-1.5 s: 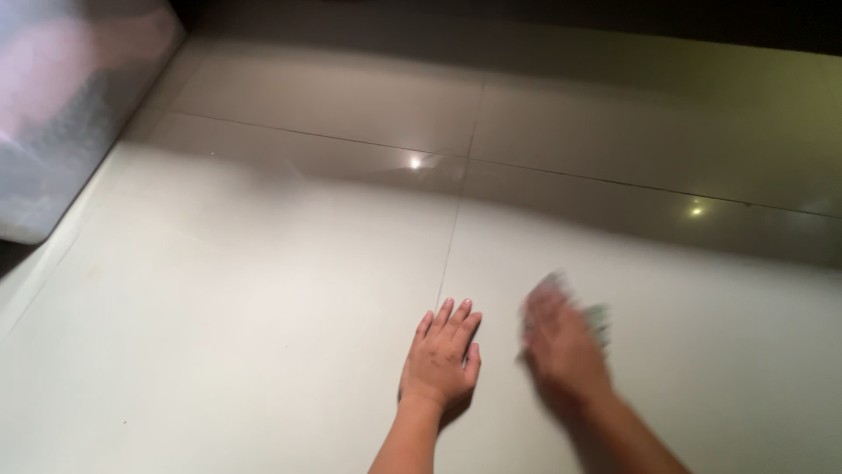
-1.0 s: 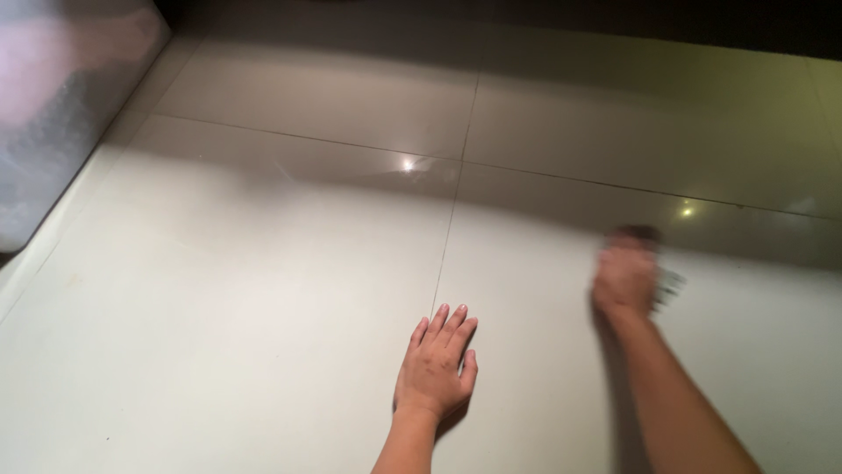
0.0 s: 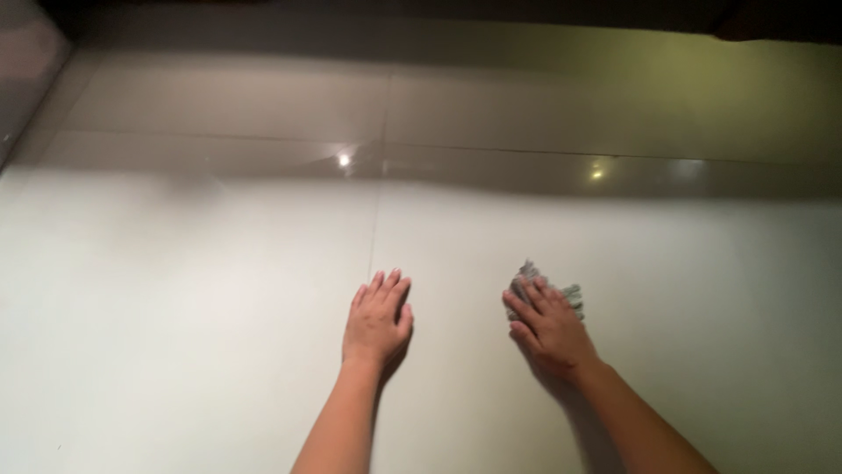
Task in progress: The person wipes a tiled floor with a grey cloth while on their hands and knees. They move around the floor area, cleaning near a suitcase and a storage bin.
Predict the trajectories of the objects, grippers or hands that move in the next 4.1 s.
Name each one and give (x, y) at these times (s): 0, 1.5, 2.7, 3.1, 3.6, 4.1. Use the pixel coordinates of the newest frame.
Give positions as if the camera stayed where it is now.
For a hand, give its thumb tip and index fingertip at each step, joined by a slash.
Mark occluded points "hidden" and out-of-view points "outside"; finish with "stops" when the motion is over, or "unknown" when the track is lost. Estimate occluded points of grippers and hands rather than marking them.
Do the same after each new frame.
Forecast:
grey cloth: (542, 296) (596, 353) (599, 305) (619, 301) (655, 329) (548, 305)
left hand: (406, 307)/(405, 280) (570, 334)/(571, 316) (552, 274)/(551, 261) (518, 269)/(521, 258) (561, 324)/(563, 315) (552, 333)/(537, 293)
right hand: (513, 323)/(508, 292) (621, 361)/(625, 354) (680, 325)/(671, 320) (681, 278)/(682, 248) (724, 306)/(713, 270) (600, 337)/(618, 305)

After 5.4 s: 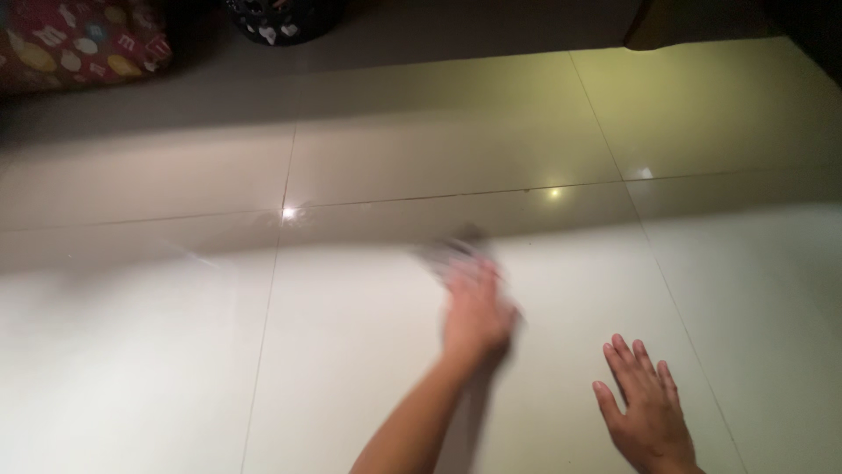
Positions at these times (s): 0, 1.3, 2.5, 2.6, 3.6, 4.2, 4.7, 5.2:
grey cloth: (467, 267) (478, 236) (553, 288) (564, 304) (582, 298) (558, 315) (592, 307) (604, 288)
left hand: (514, 311)/(485, 268) (515, 254)/(504, 223) (570, 333)/(572, 294) (541, 345)/(542, 301) (475, 373)/(460, 325) stops
right hand: (600, 384)/(613, 343) (582, 319)/(603, 293) (592, 312)/(604, 286) (581, 318)/(600, 288) (525, 324)/(555, 279) (521, 356)/(541, 302) (539, 324)/(575, 283) (553, 297)/(584, 262)

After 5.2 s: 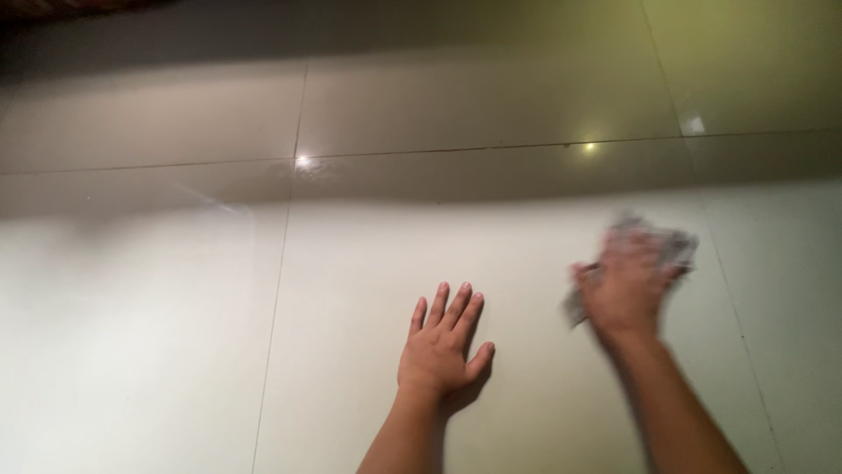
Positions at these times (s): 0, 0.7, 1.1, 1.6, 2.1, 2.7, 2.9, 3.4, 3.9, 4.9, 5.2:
grey cloth: (637, 261) (557, 297) (709, 309) (680, 382) (534, 385) (320, 334) (389, 344) (272, 346) (351, 369) (302, 343) (382, 398)
left hand: (487, 346)/(476, 294) (486, 341)/(475, 293) (485, 339)/(474, 291) (480, 364)/(455, 295) (516, 386)/(497, 328) (348, 354)/(332, 314) (431, 382)/(423, 344) (315, 376)/(289, 335) (366, 413)/(350, 356) (320, 375)/(317, 346) (376, 367)/(370, 357)
right hand: (578, 267)/(617, 230) (514, 343)/(533, 291) (654, 308)/(697, 273) (652, 398)/(669, 352) (530, 380)/(531, 343) (562, 418)/(580, 367) (515, 421)/(529, 371) (518, 443)/(526, 393) (523, 437)/(530, 389) (522, 456)/(533, 402) (519, 460)/(530, 402)

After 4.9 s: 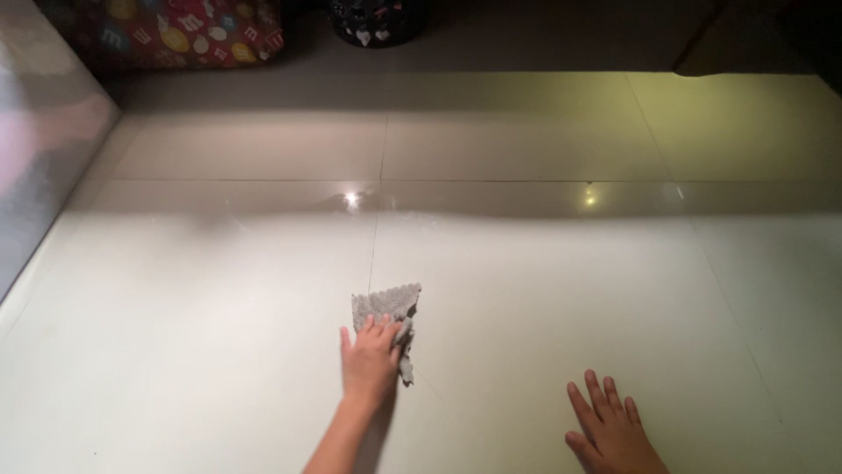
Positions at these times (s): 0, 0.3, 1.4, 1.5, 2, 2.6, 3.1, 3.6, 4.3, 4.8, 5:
grey cloth: (388, 319) (462, 360) (501, 373) (511, 383) (455, 357) (435, 325) (519, 381) (634, 325) (618, 296) (598, 310) (548, 326)
left hand: (402, 347)/(400, 322) (461, 331)/(450, 329) (536, 396)/(521, 354) (546, 419)/(537, 369) (497, 394)/(469, 339) (473, 344)/(464, 320) (491, 370)/(473, 331) (484, 371)/(469, 341) (470, 358)/(454, 327) stops
right hand: (568, 434)/(574, 389) (568, 433)/(573, 387) (567, 438)/(569, 388) (567, 436)/(569, 386) (565, 430)/(567, 382) (565, 430)/(569, 381) (488, 405)/(486, 361) (606, 306)/(627, 283) (593, 298)/(602, 273) (595, 308)/(590, 295) (551, 337)/(544, 311)

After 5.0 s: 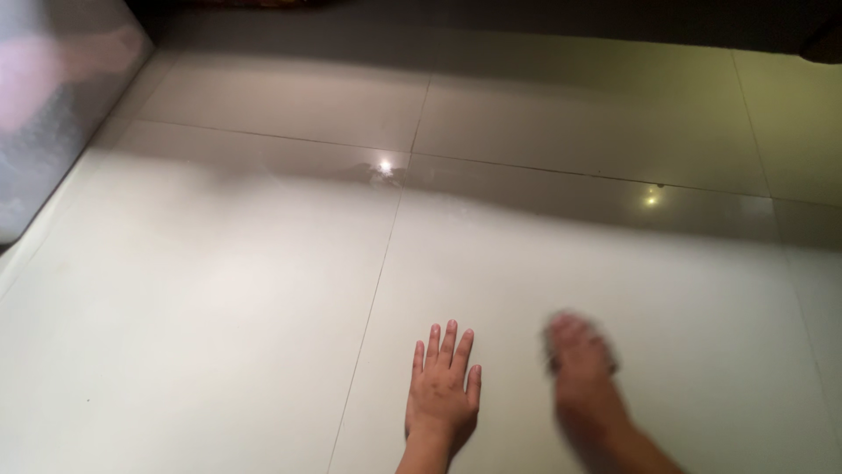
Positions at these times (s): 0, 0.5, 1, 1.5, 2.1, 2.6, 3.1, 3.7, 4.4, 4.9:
grey cloth: (576, 345) (620, 322) (643, 319) (636, 310) (538, 214) (455, 207) (528, 253) (600, 225) (548, 241) (572, 255)
left hand: (476, 369)/(467, 332) (480, 369)/(472, 331) (481, 368)/(470, 331) (453, 334)/(445, 306) (452, 298)/(426, 268) (434, 294)/(421, 269) (433, 294)/(421, 270) (451, 297)/(431, 269) (459, 300)/(439, 268) (482, 340)/(478, 292)
right hand: (577, 357)/(574, 327) (576, 321)/(619, 291) (606, 312)/(633, 287) (611, 321)/(609, 292) (509, 223)/(510, 216) (436, 226)/(426, 209) (509, 292)/(504, 254) (557, 238)/(567, 205) (515, 273)/(514, 244) (526, 275)/(549, 236)

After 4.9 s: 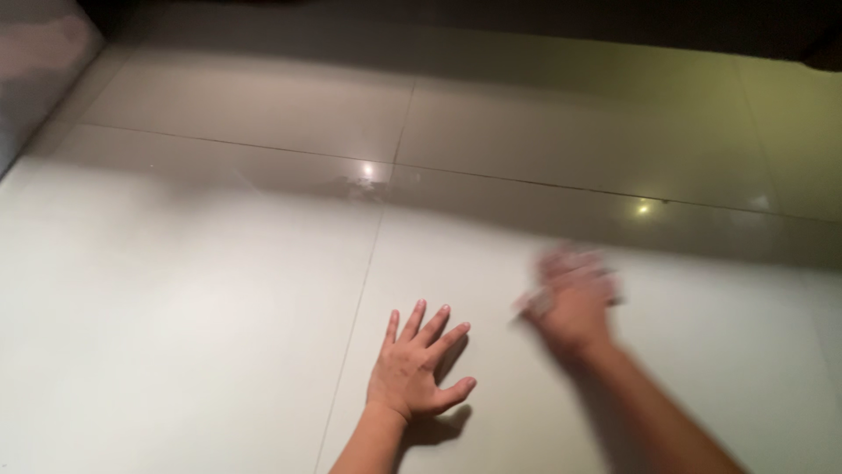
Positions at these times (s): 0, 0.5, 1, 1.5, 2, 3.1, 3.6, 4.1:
grey cloth: (571, 280) (781, 328) (621, 372) (637, 366) (751, 367) (654, 422) (607, 420) (736, 449)
left hand: (472, 383)/(467, 326) (463, 383)/(469, 336) (462, 377)/(464, 330) (466, 380)/(464, 333) (463, 372)/(464, 335) (455, 416)/(454, 357) (407, 432)/(449, 391) (348, 449)/(377, 382)
right hand: (520, 302)/(545, 258) (724, 304)/(747, 284) (590, 404)/(585, 362) (581, 399)/(590, 343) (715, 351)/(758, 336) (611, 445)/(638, 392) (563, 448)/(588, 399) (678, 419)/(721, 395)

